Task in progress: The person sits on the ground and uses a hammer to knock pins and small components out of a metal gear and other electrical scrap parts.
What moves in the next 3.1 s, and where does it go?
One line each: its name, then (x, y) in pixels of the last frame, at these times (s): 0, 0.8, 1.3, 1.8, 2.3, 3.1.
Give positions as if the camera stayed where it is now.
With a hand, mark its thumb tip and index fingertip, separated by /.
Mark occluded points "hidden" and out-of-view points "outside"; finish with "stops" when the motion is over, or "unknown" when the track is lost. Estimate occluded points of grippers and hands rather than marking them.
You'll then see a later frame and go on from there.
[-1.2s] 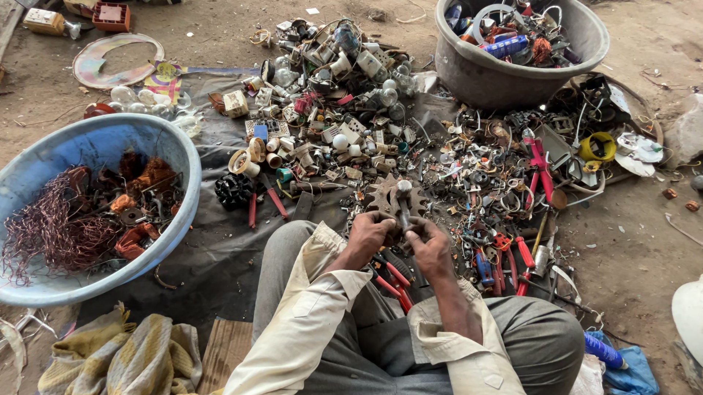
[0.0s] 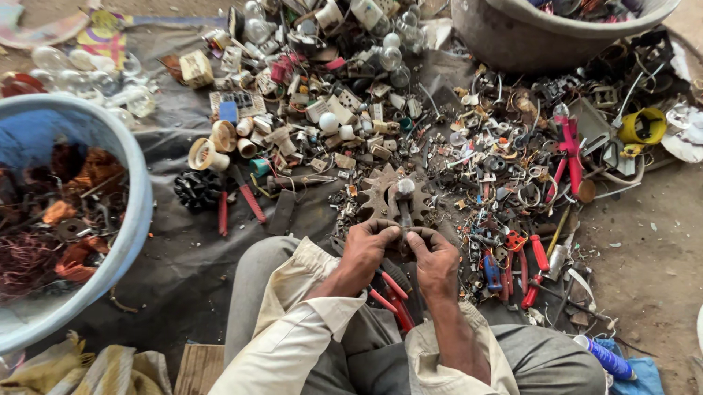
left hand: (396, 228)/(399, 230) (399, 232)/(398, 233) (401, 233)/(398, 235) (398, 233)/(397, 235) (394, 229)/(399, 232) (177, 182)/(175, 186)
right hand: (410, 234)/(408, 230) (408, 231)/(407, 229) (410, 232)/(409, 232) (409, 232)/(410, 232) (418, 229)/(417, 217) (420, 225)/(419, 217)

